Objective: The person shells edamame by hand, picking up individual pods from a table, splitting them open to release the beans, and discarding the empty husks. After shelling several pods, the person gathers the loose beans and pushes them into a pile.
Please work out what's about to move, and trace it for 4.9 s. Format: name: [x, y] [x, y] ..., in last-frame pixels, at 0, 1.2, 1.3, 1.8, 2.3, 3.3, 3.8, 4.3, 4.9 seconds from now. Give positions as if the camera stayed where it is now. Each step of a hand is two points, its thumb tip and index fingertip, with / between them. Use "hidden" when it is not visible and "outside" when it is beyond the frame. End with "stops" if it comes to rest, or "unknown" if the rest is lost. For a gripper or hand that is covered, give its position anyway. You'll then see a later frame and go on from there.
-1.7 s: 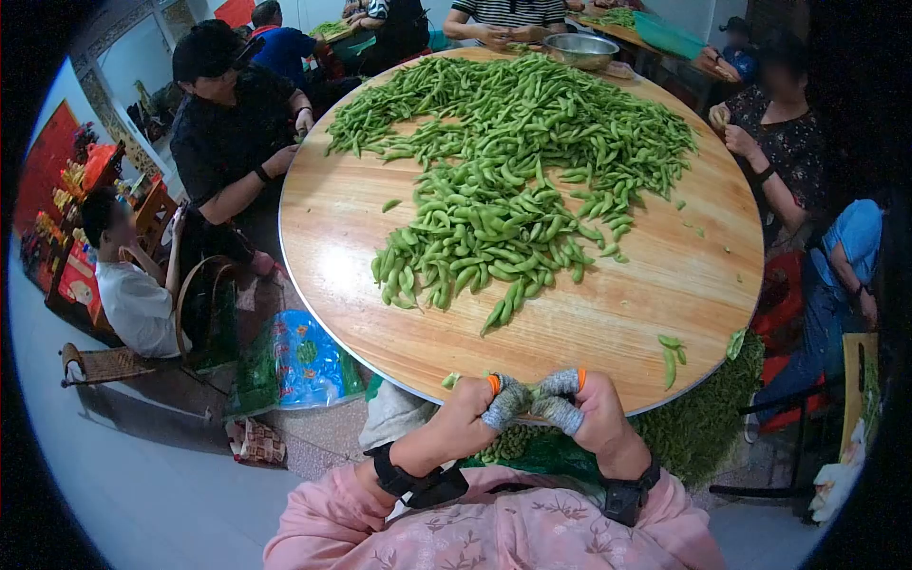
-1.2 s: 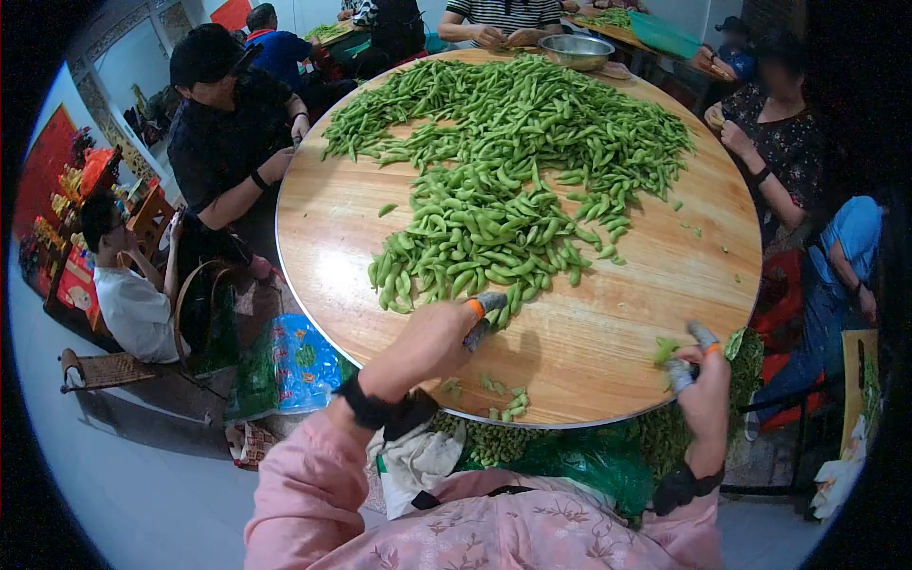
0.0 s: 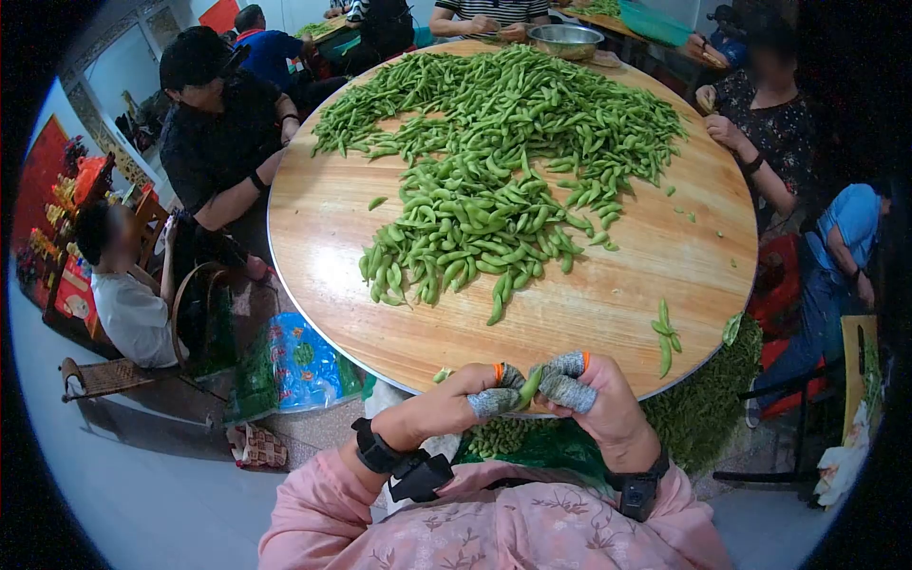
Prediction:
green edamame pod: [530, 385] [522, 386] [524, 383] [662, 331] hidden hidden hidden hidden hidden
green edamame pod: [497, 304] [497, 304] [497, 304] [501, 304] [535, 368] [533, 376] [532, 392] [635, 355] hidden
green edamame pod: hidden hidden hidden hidden [500, 289] [500, 289] [500, 289] [500, 289] [507, 318]
left hand: [523, 398]/[527, 400] [506, 390]/[516, 386] [515, 395]/[517, 388] [481, 332]/[479, 316] [529, 378]/[529, 373] [517, 395]/[516, 380] [521, 387]/[516, 397] [523, 366]/[529, 360] [485, 326]/[481, 320]
right hand: [549, 384]/[536, 383] [535, 399]/[525, 390] [545, 390]/[538, 381] [657, 352]/[657, 333] [549, 364]/[539, 359] [543, 376]/[535, 373] [542, 397]/[530, 390] [641, 359]/[638, 344] [716, 336]/[720, 326]

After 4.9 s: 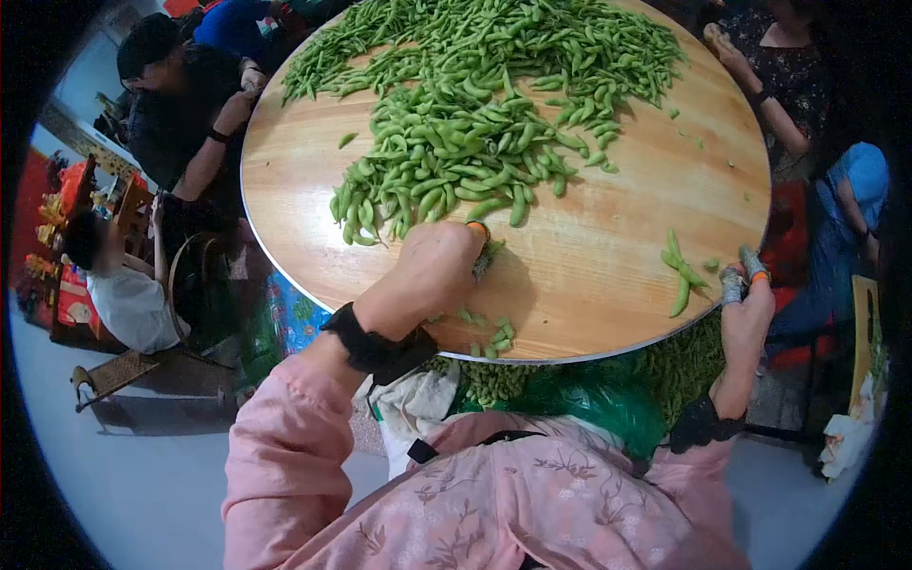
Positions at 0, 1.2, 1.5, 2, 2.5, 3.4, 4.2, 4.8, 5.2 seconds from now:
green edamame pod: [490, 251] [539, 315] [535, 318] [530, 349] [612, 287] hidden hidden hidden hidden
green edamame pod: [487, 208] [487, 208] [487, 208] [487, 208] [487, 208] [533, 296] [540, 301] [533, 320] [529, 311]
left hand: [467, 261]/[462, 254] [502, 352]/[516, 326] [524, 341]/[520, 333] [519, 346]/[518, 355] [490, 312]/[495, 297] [513, 319]/[522, 319] [510, 355]/[525, 327] [515, 333]/[514, 345] [513, 325]/[511, 334]
right hand: [734, 276]/[738, 265] [562, 315]/[547, 317] [550, 322]/[542, 314] [543, 349]/[532, 336] [609, 303]/[604, 278] [554, 312]/[541, 302] [547, 316]/[543, 314] [539, 337]/[533, 331] [542, 332]/[533, 327]

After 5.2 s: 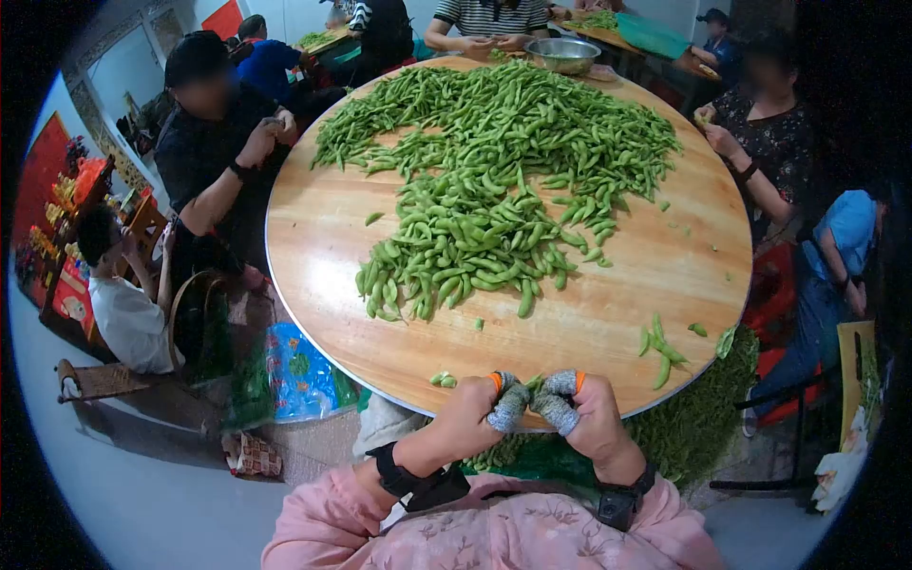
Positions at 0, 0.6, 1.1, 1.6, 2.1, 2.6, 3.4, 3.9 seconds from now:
green edamame pod: [533, 386] [531, 387] [517, 417] [542, 374] [522, 394] [701, 344] hidden hidden
left hand: [520, 397]/[517, 404] [499, 387]/[505, 382] [512, 419]/[517, 408] [476, 348]/[481, 341] [507, 399]/[516, 391] [495, 369]/[511, 341] [506, 335]/[495, 326] [500, 319]/[497, 314]
right hand: [542, 403]/[535, 398] [544, 397]/[541, 391] [530, 418]/[522, 411] [555, 374]/[549, 376] [532, 396]/[528, 388] [715, 342]/[710, 335] [597, 248]/[593, 226] [612, 220]/[608, 198]

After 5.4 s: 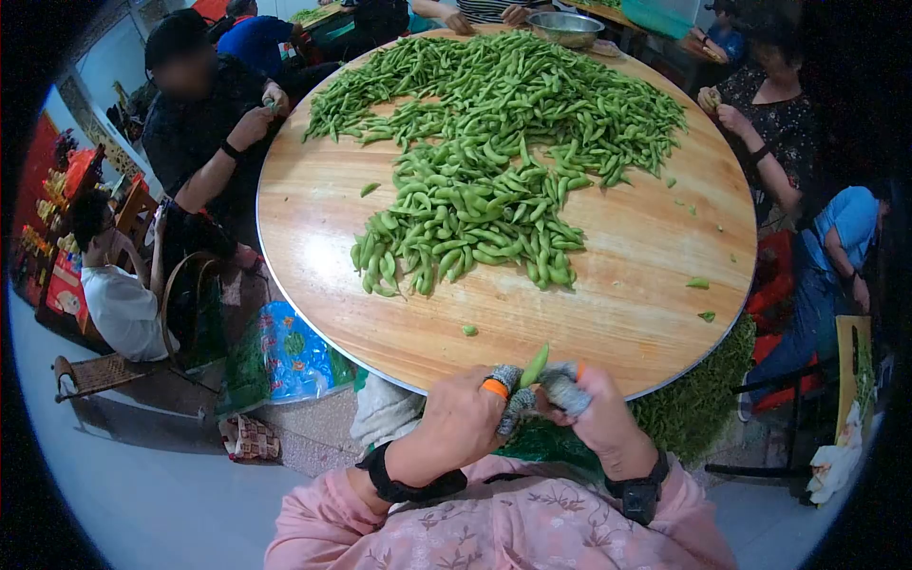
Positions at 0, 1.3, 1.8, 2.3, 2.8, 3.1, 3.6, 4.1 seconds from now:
green edamame pod: [534, 366] [534, 382] [535, 387] [530, 387] [534, 376] [519, 370] [521, 388] [521, 383]
left hand: [505, 404]/[505, 381] [484, 411]/[493, 387] [482, 415]/[489, 395] [511, 418]/[514, 404] [518, 399]/[515, 393] [520, 390]/[509, 384] [522, 377]/[502, 393] [507, 388]/[514, 404]
right hand: [541, 388]/[529, 392] [561, 388]/[547, 386] [556, 387]/[544, 387] [561, 387]/[540, 381] [542, 385]/[530, 377] [530, 386]/[523, 372] [529, 398]/[522, 397] [538, 397]/[524, 384]

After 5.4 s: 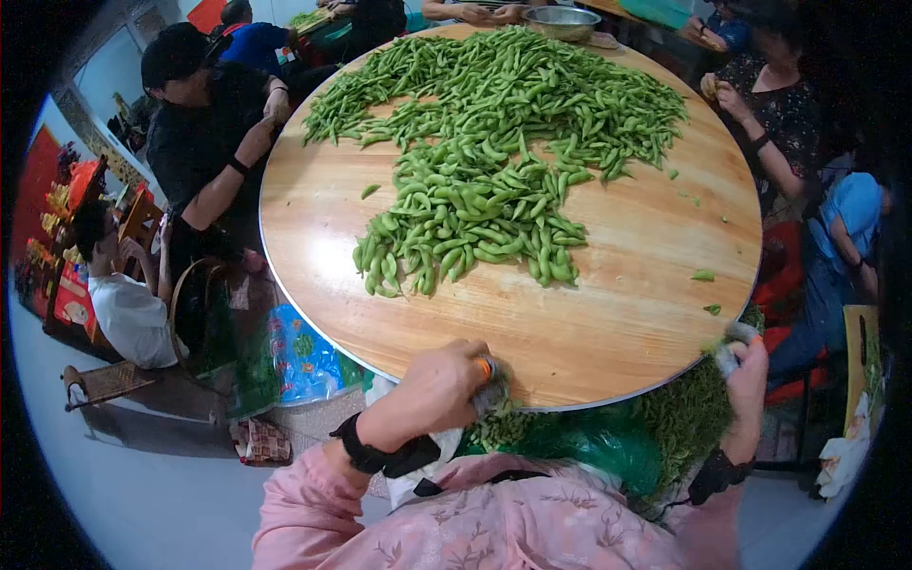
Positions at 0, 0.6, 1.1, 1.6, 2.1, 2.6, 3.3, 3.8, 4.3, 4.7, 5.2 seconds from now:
green edamame pod: hidden [540, 273] [538, 360] [529, 393] [536, 366] [539, 373] [532, 385] [539, 365] [537, 369] [536, 371] [532, 377]
left hand: [484, 392]/[491, 375] [528, 277]/[520, 268] [514, 369]/[517, 348] [525, 391]/[525, 400] [533, 382]/[530, 371] [505, 399]/[517, 373] [522, 381]/[521, 369] [510, 391]/[517, 366] [503, 400]/[515, 372] [522, 391]/[518, 389] [520, 402]/[526, 395]
right hand: [720, 349]/[729, 328] [656, 373]/[654, 356] [559, 361]/[550, 335] [549, 385]/[541, 367] [559, 379]/[553, 363] [555, 380]/[541, 374] [543, 376]/[536, 370] [550, 366]/[543, 362] [544, 381]/[536, 381] [533, 392]/[526, 385] [536, 397]/[530, 389]

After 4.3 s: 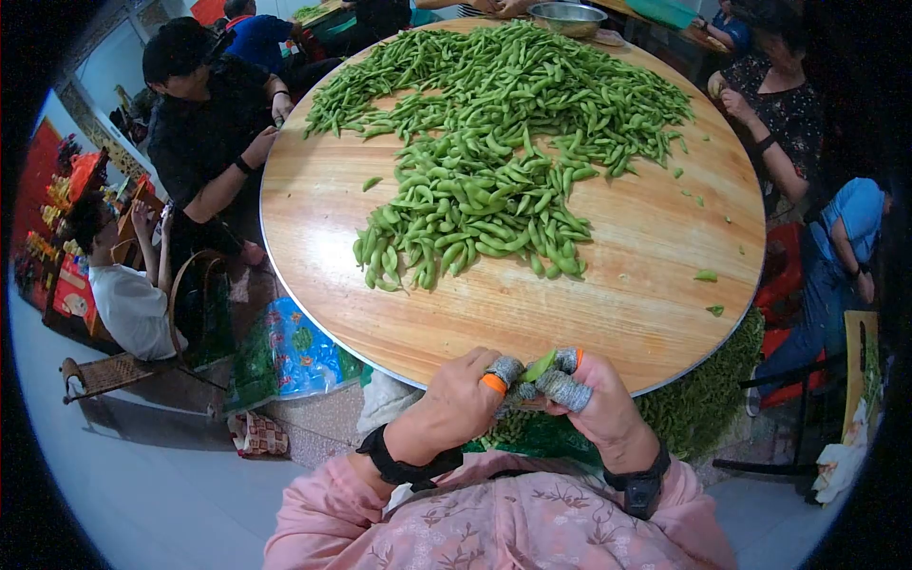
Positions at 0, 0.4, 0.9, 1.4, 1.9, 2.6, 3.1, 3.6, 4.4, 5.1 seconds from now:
green edamame pod: [539, 366] [537, 368] [534, 374] [677, 364] hidden hidden hidden hidden hidden hidden
green edamame pod: hidden hidden hidden hidden [543, 272] [539, 370] [540, 375] [540, 378] [536, 392] [555, 372]
left hand: [503, 397]/[516, 369] [523, 389]/[519, 386] [521, 399]/[527, 393] [562, 295]/[554, 279] [528, 284]/[526, 276] [522, 373]/[527, 339] [524, 389]/[526, 356] [523, 391]/[525, 398] [525, 383]/[522, 393] [513, 371]/[528, 354]
right hand: [546, 379]/[538, 379] [534, 389]/[527, 383] [537, 395]/[531, 387] [693, 370]/[689, 352] [648, 359]/[646, 338] [564, 367]/[548, 359] [564, 371]/[552, 365] [559, 382]/[546, 373] [543, 391]/[535, 381] [580, 383]/[577, 371]

